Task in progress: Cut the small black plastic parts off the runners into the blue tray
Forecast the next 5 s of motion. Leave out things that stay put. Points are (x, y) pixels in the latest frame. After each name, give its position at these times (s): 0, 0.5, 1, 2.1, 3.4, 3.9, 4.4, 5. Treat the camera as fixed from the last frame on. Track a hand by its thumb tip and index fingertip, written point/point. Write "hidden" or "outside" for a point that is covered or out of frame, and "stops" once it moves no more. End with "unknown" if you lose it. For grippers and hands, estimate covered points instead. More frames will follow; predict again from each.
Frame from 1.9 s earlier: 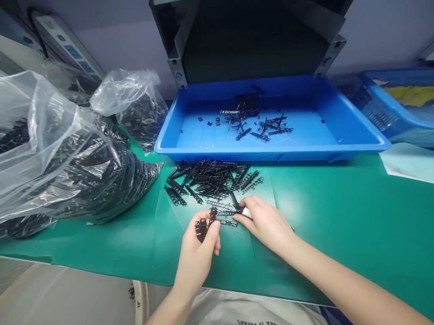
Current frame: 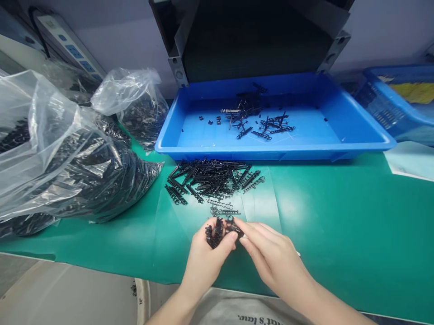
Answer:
white-handled craft knife: (244, 237) (244, 213) (257, 239) (246, 232) (251, 230) (262, 229) (244, 238) (244, 241)
bunch of black plastic strips: (214, 234) (179, 223) (202, 226) (215, 232) (207, 228) (213, 233) stops
black plastic strip: hidden (228, 212) (228, 220) (234, 221) hidden hidden hidden hidden
black plastic strip: hidden hidden hidden hidden (228, 223) (233, 239) (232, 227) (231, 227)
left hand: (230, 228)/(226, 236) (192, 214)/(190, 210) (227, 226)/(216, 224) (233, 227)/(233, 228) (217, 226)/(212, 231) (238, 243)/(227, 240) (234, 231)/(233, 241) (234, 235)/(233, 236)
right hand: (246, 237)/(232, 222) (238, 216)/(235, 210) (244, 232)/(245, 239) (248, 233)/(234, 219) (242, 228)/(234, 219) (241, 229)/(231, 232) (247, 240)/(229, 230) (246, 243)/(230, 228)

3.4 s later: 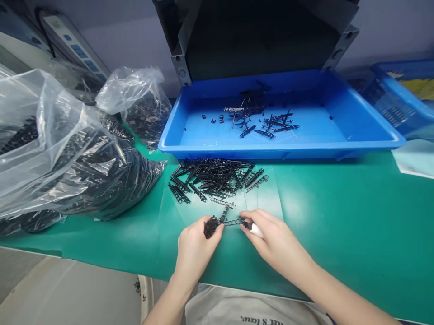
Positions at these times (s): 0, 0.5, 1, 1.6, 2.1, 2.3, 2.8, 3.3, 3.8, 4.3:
white-handled craft knife: (256, 229) (267, 228) (249, 237) (249, 240) (246, 237) (241, 228) (251, 227) (259, 229) (250, 237) (246, 236)
bunch of black plastic strips: (211, 227) (218, 232) (219, 230) (219, 231) (219, 232) (214, 228) (196, 217) (221, 227) (222, 229) (220, 231)
black plastic strip: (232, 222) (237, 238) (236, 226) (236, 226) (235, 225) (227, 221) hidden hidden hidden hidden
black plastic strip: hidden hidden hidden hidden hidden hidden (233, 238) (237, 225) stops
left hand: (221, 224)/(216, 230) (243, 242)/(231, 239) (239, 230)/(238, 240) (239, 234)/(237, 235) (240, 232)/(235, 237) (229, 223)/(225, 237) (218, 218)/(212, 218) (240, 228)/(238, 230) (241, 231)/(239, 230) (238, 230)/(234, 238)
right hand: (247, 227)/(238, 218) (246, 228)/(236, 231) (251, 239)/(233, 228) (250, 242)/(235, 227) (247, 239)/(234, 226) (245, 228)/(235, 214) (248, 226)/(239, 225) (253, 232)/(242, 215) (250, 239)/(234, 224) (249, 239)/(237, 223)

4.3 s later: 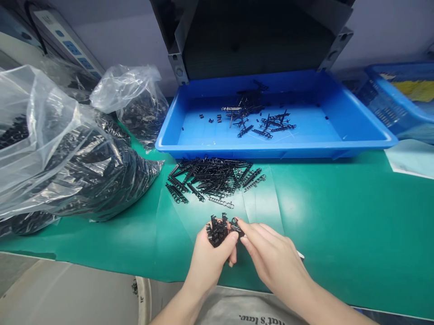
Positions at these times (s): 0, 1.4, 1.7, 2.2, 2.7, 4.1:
white-handled craft knife: (244, 236) (254, 227) (248, 231) (243, 230) (237, 198) (254, 219)
bunch of black plastic strips: (218, 231) (222, 222) (221, 224) (218, 226) (202, 224) (217, 224)
black plastic strip: (221, 201) (239, 218) (237, 220) (233, 221) hidden hidden
black plastic strip: hidden hidden hidden hidden (229, 193) (234, 219)
left hand: (236, 229)/(232, 237) (241, 224)/(240, 225) (240, 227)/(237, 228) (235, 225)/(230, 237) (216, 217)/(214, 221) (238, 225)/(235, 225)
right hand: (247, 238)/(235, 223) (253, 227)/(238, 214) (249, 232)/(235, 220) (245, 232)/(232, 221) (236, 196)/(231, 190) (247, 222)/(235, 211)

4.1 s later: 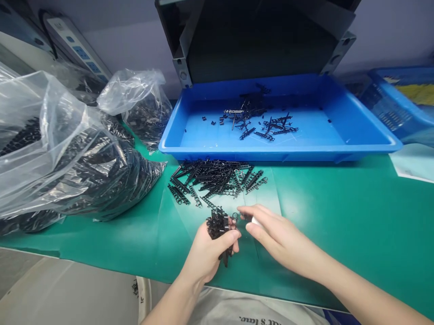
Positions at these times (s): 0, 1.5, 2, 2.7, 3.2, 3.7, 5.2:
white-handled craft knife: (255, 221) (246, 231) (265, 227) (290, 221) (285, 198) (293, 214) (277, 240)
pile of black plastic strips: (214, 178) (214, 178) (214, 178) (225, 179) (230, 184) (233, 187) (227, 185)
right hand: (248, 224)/(236, 213) (248, 232)/(235, 222) unknown

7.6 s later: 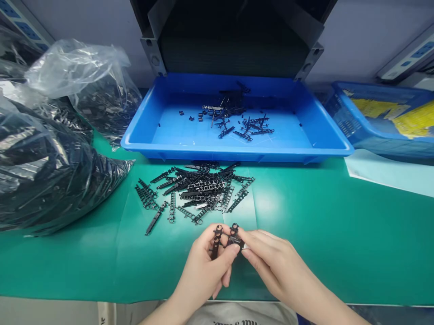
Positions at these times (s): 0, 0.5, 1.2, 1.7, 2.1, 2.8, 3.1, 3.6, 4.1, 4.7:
white-handled craft knife: (245, 246) (246, 238) (253, 213) (249, 234) (241, 242) (236, 243) (264, 201) (265, 190) (273, 235) (252, 245)
bunch of black plastic strips: (216, 241) (216, 240) (199, 230) (216, 236) (215, 238) (210, 240) (214, 242) (200, 236) (224, 245) (215, 243)
black plastic strip: (238, 200) (238, 200) (238, 221) (232, 228) (230, 231) (227, 232) (230, 237) hidden hidden hidden
black plastic strip: hidden hidden hidden (246, 186) (246, 186) (246, 186) (246, 186) (244, 194) (249, 245) (234, 246)
left hand: (237, 241)/(232, 242) (234, 237)/(230, 249) (218, 223)/(214, 242) (236, 236)/(231, 243) (233, 237)/(229, 239) (230, 233)/(221, 245) (227, 234)/(225, 252) (220, 229)/(216, 242) (250, 248)/(244, 246) (236, 243)/(234, 249)
right hand: (246, 252)/(228, 235) (243, 241)/(231, 225) (248, 215)/(242, 215) (248, 235)/(233, 221) (243, 244)/(228, 229) (238, 248)/(226, 230) (253, 201)/(248, 190) (257, 193)/(254, 191) (256, 233)/(250, 233) (254, 246)/(244, 254)

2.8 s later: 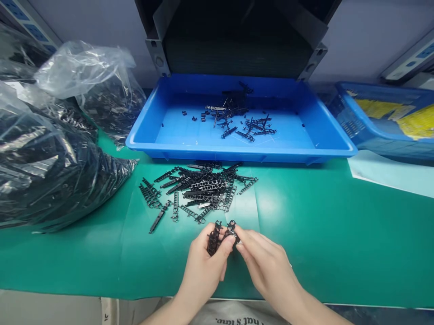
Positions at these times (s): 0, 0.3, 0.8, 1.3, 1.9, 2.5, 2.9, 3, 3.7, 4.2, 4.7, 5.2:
white-handled craft knife: (239, 242) (267, 201) (268, 190) (277, 234) (256, 244) (256, 252) (257, 258) (256, 255) (262, 245) (249, 244) stops
bunch of black plastic strips: (214, 238) (217, 240) (204, 235) (228, 244) (219, 242) (223, 246) (225, 247) (225, 246) (223, 244) (219, 243) stops
black plastic strip: (248, 185) (248, 185) (247, 194) (253, 244) (239, 244) (242, 253) (245, 256) (245, 255) (243, 240) (240, 234) stops
left hand: (233, 232)/(225, 244) (231, 233)/(228, 251) (224, 228)/(220, 240) (253, 247)/(247, 245) (240, 242)/(237, 248) (241, 253)/(239, 255) (244, 254)/(240, 256) (243, 254)/(241, 255) (241, 243)/(235, 238) (238, 243)/(236, 234) (239, 237)/(235, 238) (241, 238)/(238, 243)
right hand: (242, 247)/(229, 229) (257, 201)/(251, 190) (260, 193)/(257, 191) (260, 233)/(253, 232) (258, 245)/(248, 253) (229, 313)/(259, 260) (230, 315)/(257, 267) (234, 317)/(258, 263) (257, 256)/(248, 254) (251, 247)/(238, 229) (250, 248)/(235, 230) (249, 249)/(234, 231)

